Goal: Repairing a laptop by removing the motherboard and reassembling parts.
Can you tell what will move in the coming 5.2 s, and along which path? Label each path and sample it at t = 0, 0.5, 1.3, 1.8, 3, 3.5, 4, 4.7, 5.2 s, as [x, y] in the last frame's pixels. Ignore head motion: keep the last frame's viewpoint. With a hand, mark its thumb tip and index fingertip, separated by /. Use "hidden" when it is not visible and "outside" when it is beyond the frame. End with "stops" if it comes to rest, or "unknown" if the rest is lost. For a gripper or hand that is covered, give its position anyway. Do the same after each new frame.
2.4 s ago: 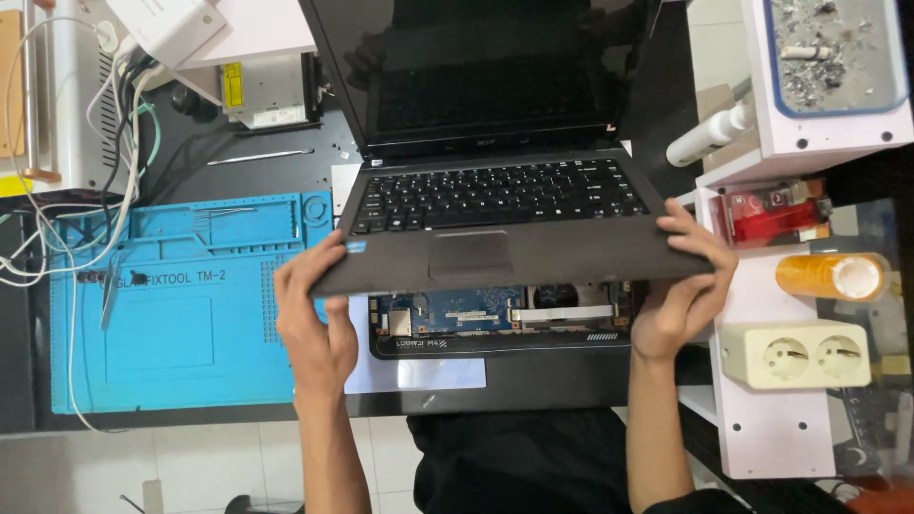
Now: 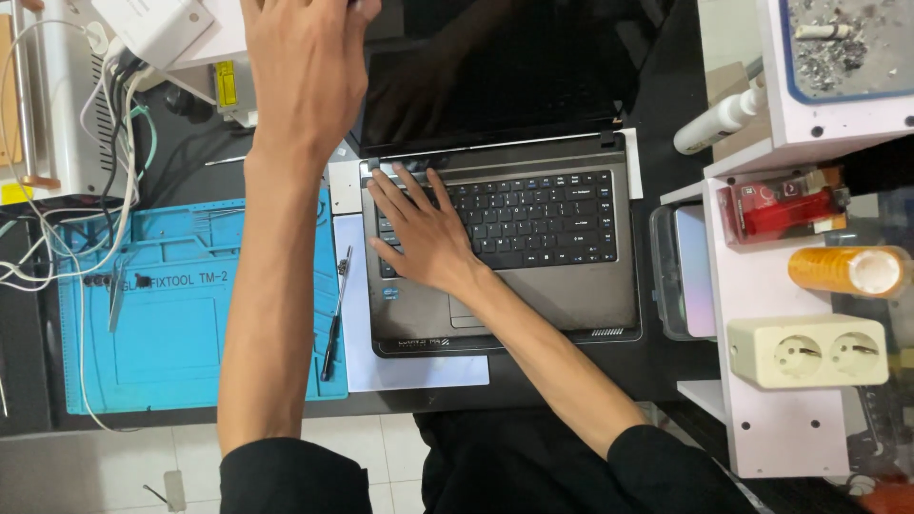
black Acer laptop: [497, 207] [496, 211] [505, 236] [500, 236] [503, 250] [502, 247] [496, 248] [511, 276] [514, 298]
right hand: [374, 241]/[374, 180] [363, 237]/[371, 177] [373, 252]/[375, 225] [388, 267]/[391, 252] [513, 391]/[504, 373] [552, 277]/[579, 221] [589, 199]/[633, 182] [699, 251]/[728, 226] [756, 290]/[751, 232]

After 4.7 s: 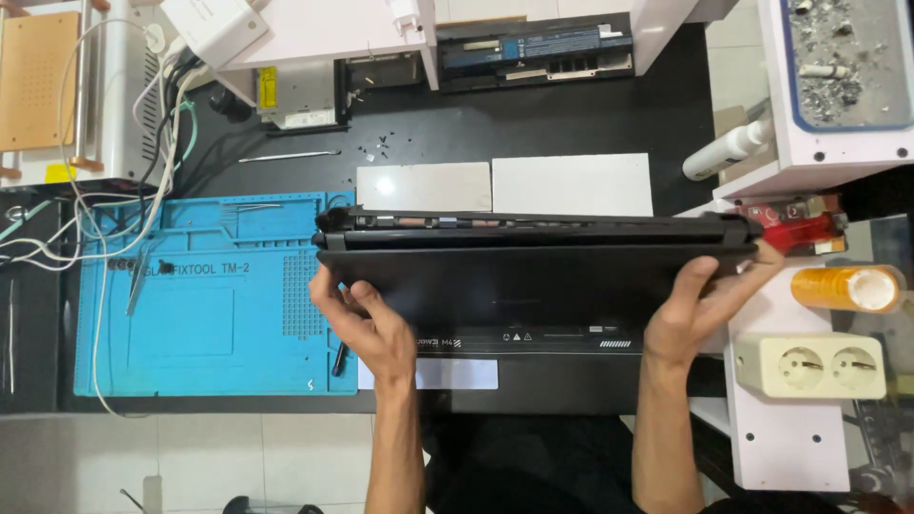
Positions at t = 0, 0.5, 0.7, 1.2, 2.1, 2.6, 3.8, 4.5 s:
black Acer laptop: [531, 271] [537, 287] [549, 291] [531, 300] [517, 283] [512, 290] [523, 301] [555, 303]
left hand: [360, 278]/[336, 256] [318, 326]/[330, 256] [332, 341]/[331, 263] [330, 346]/[345, 278] [345, 329]/[345, 270] [306, 333]/[341, 282] [362, 329]/[352, 311] [380, 327]/[369, 308]
right hand: [700, 255]/[725, 237] [750, 291]/[745, 244] [763, 293]/[728, 257] [636, 320]/[729, 296] [370, 327]/[368, 284] [363, 338]/[364, 300] [369, 344]/[371, 310] [432, 332]/[443, 304]

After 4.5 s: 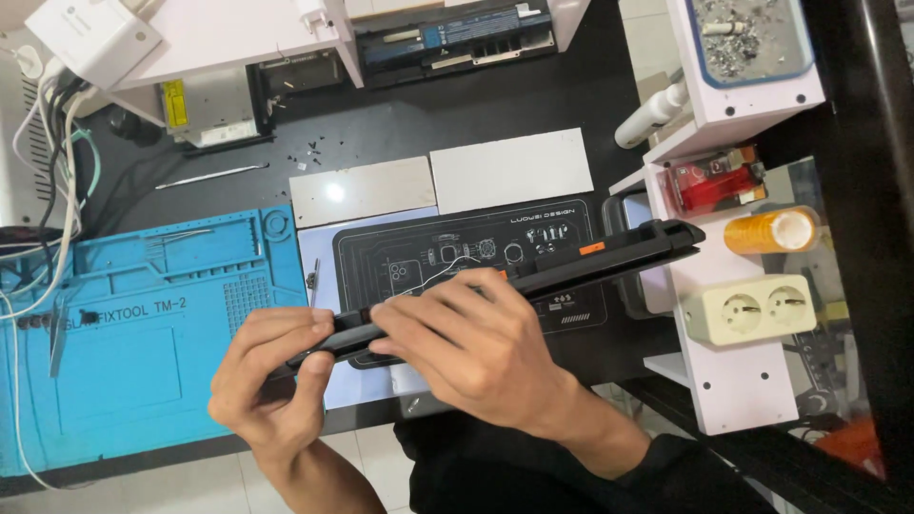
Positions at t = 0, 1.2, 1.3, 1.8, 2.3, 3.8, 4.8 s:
black Acer laptop: [507, 290] [475, 288] [479, 289] [482, 295] [499, 298] [497, 327] [442, 283]
left hand: [332, 344]/[316, 327] [341, 326]/[310, 299] [362, 329]/[336, 297] [377, 336]/[348, 308] [352, 339]/[326, 313] [321, 342]/[335, 324] [274, 381]/[250, 288]
right hand: [384, 341]/[391, 310] [618, 235]/[620, 228] [568, 259]/[587, 225] [523, 296]/[534, 263] [726, 245]/[624, 243] [635, 279]/[589, 261] [643, 265]/[598, 185]

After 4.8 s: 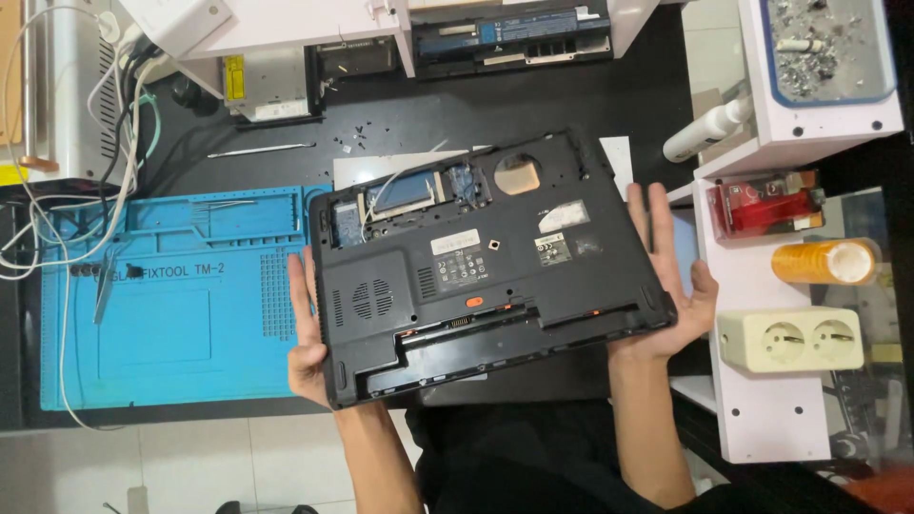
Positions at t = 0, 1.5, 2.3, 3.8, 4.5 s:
black Acer laptop: [483, 267] [480, 330] [518, 312] [528, 314] [547, 303]
left hand: [311, 342]/[294, 251] [316, 296]/[336, 320] [290, 351]/[313, 301] [503, 328]/[480, 299] [420, 303]/[389, 277]
right hand: [692, 272]/[652, 187] [629, 248]/[619, 261] [689, 317]/[689, 282] [556, 329]/[566, 294] [690, 291]/[688, 273]

